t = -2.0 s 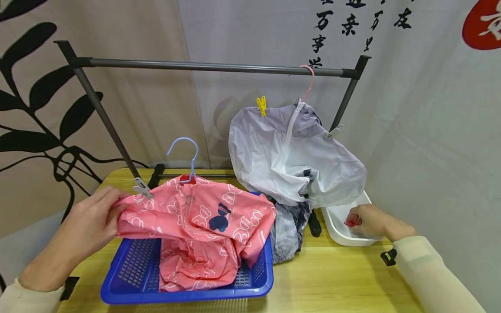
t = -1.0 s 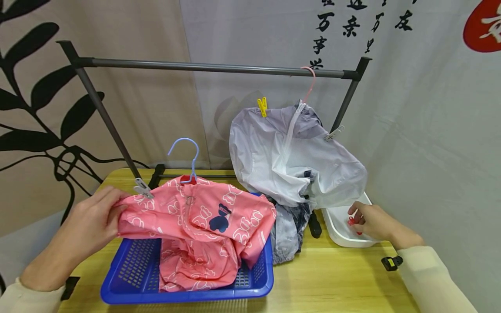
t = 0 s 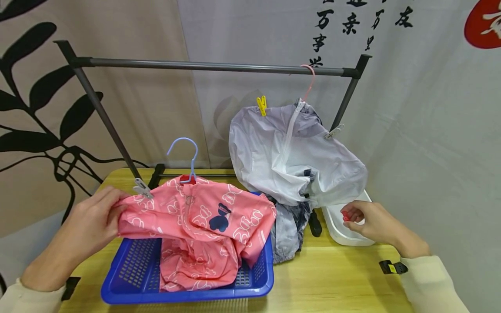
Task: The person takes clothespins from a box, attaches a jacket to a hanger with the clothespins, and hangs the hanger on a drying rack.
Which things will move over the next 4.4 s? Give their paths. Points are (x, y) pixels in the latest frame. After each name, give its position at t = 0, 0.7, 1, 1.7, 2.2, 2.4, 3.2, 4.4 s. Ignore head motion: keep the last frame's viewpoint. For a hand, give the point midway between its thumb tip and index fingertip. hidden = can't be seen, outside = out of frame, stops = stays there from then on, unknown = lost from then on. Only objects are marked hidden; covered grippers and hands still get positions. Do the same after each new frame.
red clothespin: (347, 217) (338, 218) (333, 215) (318, 211) (309, 206) (305, 204) (290, 195) (262, 193)
right hand: (338, 220) (329, 221) (322, 218) (309, 213) (301, 208) (298, 206) (285, 200) (261, 195)

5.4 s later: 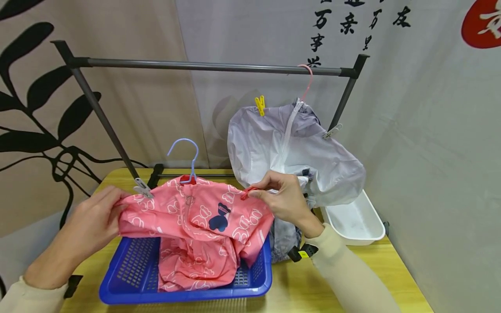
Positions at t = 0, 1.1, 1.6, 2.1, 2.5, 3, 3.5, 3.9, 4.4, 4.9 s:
pink patterned jacket: (200, 226) (200, 227) (200, 227) (200, 227) (200, 227) (200, 224) (199, 221) (200, 216) (201, 209) (206, 205)
light blue hanger: (193, 168) (193, 170) (192, 170) (194, 170) (194, 168) (192, 163) (197, 155) (202, 147) (205, 135) (209, 129)
red clothespin: (248, 192) (248, 192) (248, 193) (248, 193) (249, 193) (250, 187) (253, 184) (256, 179) (260, 169) (266, 164)
gray clothespin: (143, 188) (143, 189) (143, 189) (142, 189) (143, 187) (142, 183) (147, 171) (151, 162) (153, 150) (158, 146)
left hand: (124, 206) (126, 208) (126, 209) (125, 207) (124, 204) (123, 197) (115, 191) (113, 202) (128, 226) (127, 227)
right hand: (247, 193) (243, 191) (245, 197) (241, 205) (242, 203) (243, 197) (246, 194) (248, 190) (252, 181) (258, 176)

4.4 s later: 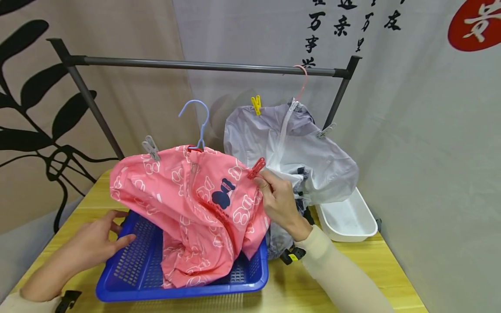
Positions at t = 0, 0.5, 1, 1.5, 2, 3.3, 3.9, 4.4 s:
pink patterned jacket: (199, 207) (203, 203) (208, 198) (215, 189) (225, 183) (236, 179) stops
light blue hanger: (202, 134) (207, 128) (215, 119) (229, 106) (244, 99) (260, 94) stops
red clothespin: (257, 168) (262, 163) (270, 157) (283, 149) (295, 144) (310, 140) stops
gray clothespin: (151, 149) (155, 145) (163, 135) (173, 119) (188, 110) (206, 104) stops
blue plastic basket: (186, 248) (184, 247) (175, 246) (167, 245) (157, 245) stops
left hand: (125, 225) (123, 226) (115, 226) (107, 226) (97, 226) unknown
right hand: (249, 179) (254, 175) (261, 168) (272, 160) (284, 156) (297, 154) stops

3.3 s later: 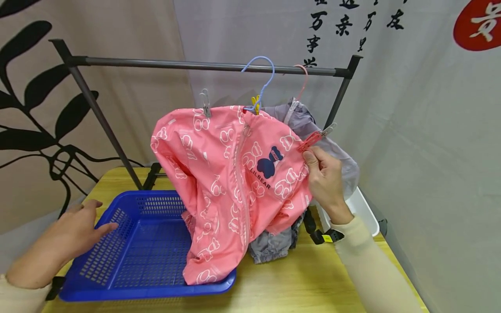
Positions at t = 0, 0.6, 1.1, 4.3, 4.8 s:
light blue hanger: (261, 94) (261, 95) (262, 96) (256, 111) (256, 111)
red clothespin: (311, 141) (310, 142) (310, 143) (299, 156) (299, 156)
gray clothespin: (206, 104) (206, 105) (209, 104) (206, 117) (206, 117)
right hand: (298, 154) (297, 155) (298, 156) (288, 166) (287, 167)

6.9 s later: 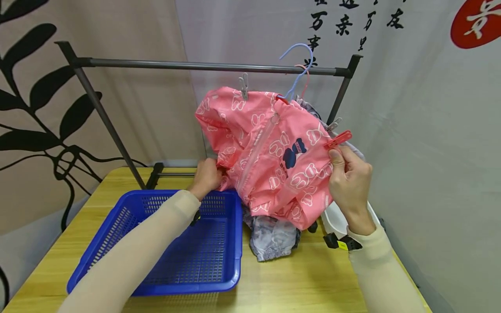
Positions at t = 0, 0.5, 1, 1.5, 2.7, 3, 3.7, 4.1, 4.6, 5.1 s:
pink patterned jacket: (269, 152) (268, 158) (264, 166) (262, 169) (263, 170) (263, 170) (263, 169) (261, 166) (258, 156) (250, 151)
light blue hanger: (297, 81) (290, 88) (280, 97) (281, 102) (282, 103) (281, 103) (281, 103) (277, 98) (271, 85) (262, 78)
red clothespin: (339, 140) (335, 142) (328, 148) (326, 152) (327, 153) (326, 153) (326, 152) (322, 146) (317, 130) (308, 121)
gray clothespin: (244, 87) (241, 95) (233, 106) (235, 109) (236, 110) (235, 110) (235, 110) (234, 106) (231, 95) (224, 89)
left hand: (218, 170) (224, 165) (253, 195) (218, 179) (116, 134) (107, 132) (117, 134) stops
right hand: (323, 150) (320, 153) (315, 162) (315, 166) (315, 167) (315, 166) (314, 164) (311, 158) (305, 142) (295, 134)

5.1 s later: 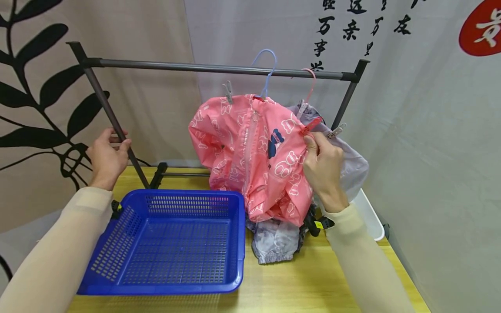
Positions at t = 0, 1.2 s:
light blue hanger: (267, 82) (265, 95)
red clothespin: (312, 125) (303, 140)
gray clothespin: (229, 92) (230, 104)
right hand: (300, 138) (293, 150)

